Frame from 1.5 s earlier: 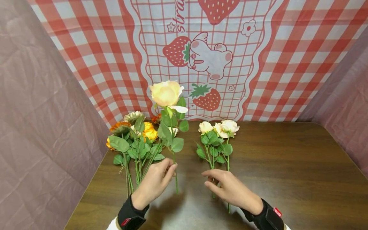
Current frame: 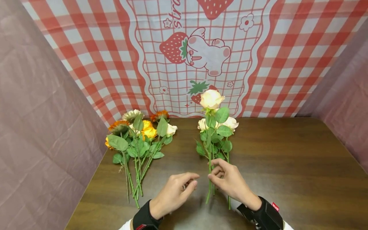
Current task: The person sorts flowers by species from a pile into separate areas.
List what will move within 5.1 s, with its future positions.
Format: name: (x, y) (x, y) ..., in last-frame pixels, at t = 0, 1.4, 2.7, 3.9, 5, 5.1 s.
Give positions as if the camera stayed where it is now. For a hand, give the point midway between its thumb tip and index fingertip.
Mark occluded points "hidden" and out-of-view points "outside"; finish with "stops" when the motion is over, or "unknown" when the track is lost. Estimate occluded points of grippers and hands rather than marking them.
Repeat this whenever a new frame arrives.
cream rose with bent stem: (210, 139) (215, 148) stops
cream rose with loose petal: (156, 149) (156, 149) (156, 149) (154, 149) (159, 138) (159, 135)
left hand: (202, 179) (203, 184) (147, 166) (149, 169) (152, 165) (153, 162)
right hand: (211, 170) (223, 171) (218, 171) (216, 173) stops

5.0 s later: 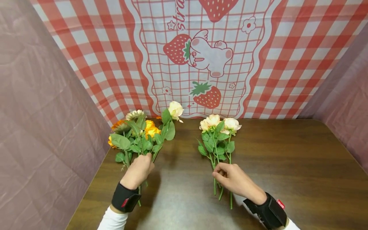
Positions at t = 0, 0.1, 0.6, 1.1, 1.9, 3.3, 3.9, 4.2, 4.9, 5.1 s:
cream rose with loose petal: (162, 137) (162, 134) (165, 123) (190, 135) (202, 145) (226, 145) stops
left hand: (154, 164) (155, 161) (165, 154) (191, 173) (204, 184) (201, 180) (202, 182) (202, 182) (199, 181) (196, 176)
right hand: (216, 175) (216, 175) (215, 175) (204, 175) (204, 182) (230, 166) stops

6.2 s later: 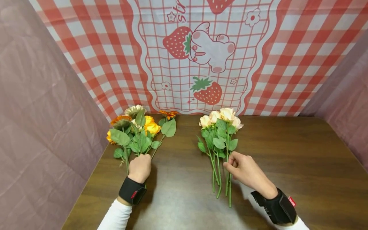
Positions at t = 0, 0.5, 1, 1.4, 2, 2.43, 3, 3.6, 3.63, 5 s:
orange sunflower: (162, 139) (165, 136) (173, 131) (193, 124) (217, 126) (225, 133) (265, 116) (280, 135) (280, 136) (276, 145)
left hand: (152, 163) (154, 163) (161, 164) (181, 169) (201, 180) (206, 185) (206, 183) stops
right hand: (230, 166) (227, 167) (224, 169) (215, 173) (206, 171) (210, 173) (248, 154) (278, 163) (278, 164) (283, 169)

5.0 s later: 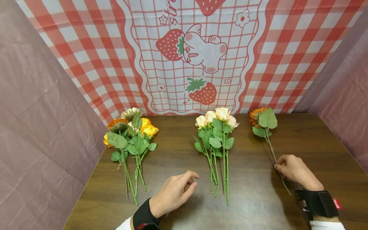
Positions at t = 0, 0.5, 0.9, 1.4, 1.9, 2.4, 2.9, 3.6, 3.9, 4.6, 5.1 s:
cream rose with loose petal: (224, 143) (224, 143) (224, 143) (224, 143) (224, 143) (224, 143) (224, 143) (224, 143) (224, 143) (237, 149) (229, 148)
cream rose: (136, 148) (136, 148) (136, 148) (136, 148) (136, 147) (137, 145) (140, 141) (148, 134) (155, 131) (163, 131) (165, 130)
left hand: (201, 181) (200, 179) (193, 175) (149, 168) (143, 170) (140, 167) (145, 164) (152, 159) (159, 160) (166, 165) (171, 166)
right hand: (278, 166) (279, 159) (271, 155) (264, 158) (259, 159) (256, 161) (255, 161) (254, 162) (254, 162) (229, 172) (229, 172)

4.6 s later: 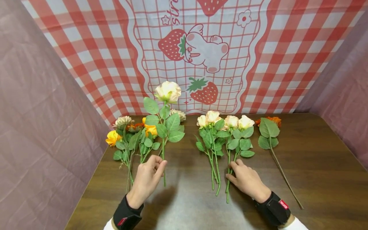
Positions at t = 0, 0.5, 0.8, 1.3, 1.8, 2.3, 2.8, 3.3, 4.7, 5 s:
cream rose: (165, 130) (168, 129) (176, 130) (198, 135) (203, 141) (221, 140) (224, 143) stops
left hand: (168, 163) (173, 165) (181, 167) (206, 171) (213, 170) (210, 172) (211, 175) (200, 177) (159, 161) (159, 162)
right hand: (231, 171) (230, 172) (229, 170) (210, 172) (211, 172) (224, 164) (227, 166) (227, 168) (223, 170) (221, 173)

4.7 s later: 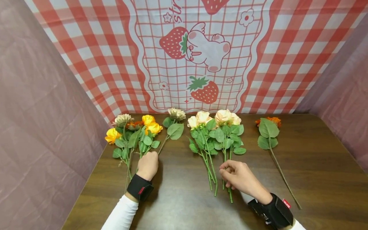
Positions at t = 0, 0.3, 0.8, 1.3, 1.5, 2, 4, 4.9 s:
pale beige sunflower: (167, 137) (166, 137) (168, 132) (191, 129) (208, 135) (222, 145) hidden (314, 145)
left hand: (159, 160) (159, 161) (161, 160) (182, 165) (193, 173) (207, 184) (206, 178) (195, 169)
right hand: (222, 170) (221, 172) (220, 175) (216, 178) (213, 176) (210, 177) unknown

